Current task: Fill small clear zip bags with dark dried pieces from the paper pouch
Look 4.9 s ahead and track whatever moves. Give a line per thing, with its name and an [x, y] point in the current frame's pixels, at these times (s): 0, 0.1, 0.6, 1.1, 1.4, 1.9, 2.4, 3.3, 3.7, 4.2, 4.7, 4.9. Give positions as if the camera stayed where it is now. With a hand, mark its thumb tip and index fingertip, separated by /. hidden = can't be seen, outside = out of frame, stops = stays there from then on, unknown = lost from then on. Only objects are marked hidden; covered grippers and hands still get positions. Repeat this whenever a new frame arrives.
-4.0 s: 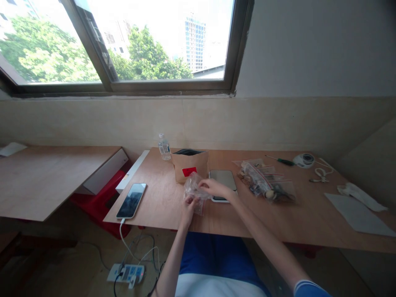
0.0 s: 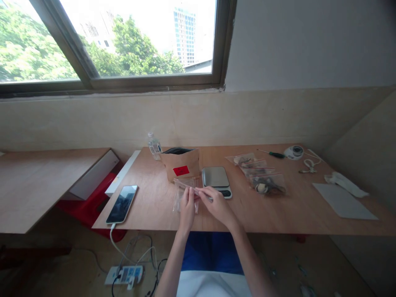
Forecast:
clear zip bag of dark dried pieces: [187, 191] [187, 191] [184, 191] [208, 181] [201, 189] [190, 189] [186, 190] [188, 190] [189, 187] stops
brown dried slices: hidden hidden hidden hidden hidden hidden hidden [191, 185] [191, 148] [183, 145] hidden hidden
left hand: [193, 188]/[197, 192] [193, 189]/[197, 192] [197, 193]/[200, 202] [195, 201]/[201, 205] [198, 200]/[193, 190] [190, 196]/[186, 192] [189, 198]/[187, 193] [187, 196]/[186, 195] stops
right hand: [201, 194]/[194, 191] [199, 194]/[194, 191] [200, 193]/[197, 195] [222, 168]/[221, 170] [207, 171]/[207, 173] [198, 183]/[197, 182] [192, 193]/[188, 186] [193, 182]/[190, 181] [194, 149]/[194, 144] [184, 144]/[184, 141] [181, 152]/[176, 151] [181, 154]/[176, 153]

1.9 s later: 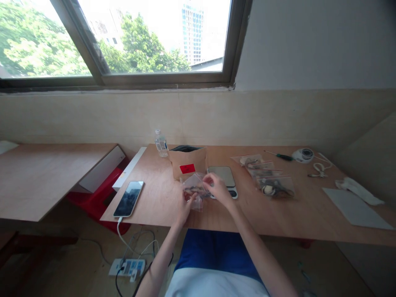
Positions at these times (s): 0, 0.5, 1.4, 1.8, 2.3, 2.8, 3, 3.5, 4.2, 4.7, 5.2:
brown dried slices: hidden hidden [198, 183] [200, 146] [191, 143] hidden hidden hidden hidden hidden hidden
right hand: [205, 182]/[204, 180] [198, 192]/[194, 184] [200, 181]/[197, 179] [204, 147]/[203, 142] [193, 142]/[193, 138] [189, 150]/[185, 148] [189, 151]/[185, 150] [198, 165]/[199, 157] [205, 177]/[204, 171] [204, 176]/[201, 171] [203, 174]/[202, 172]

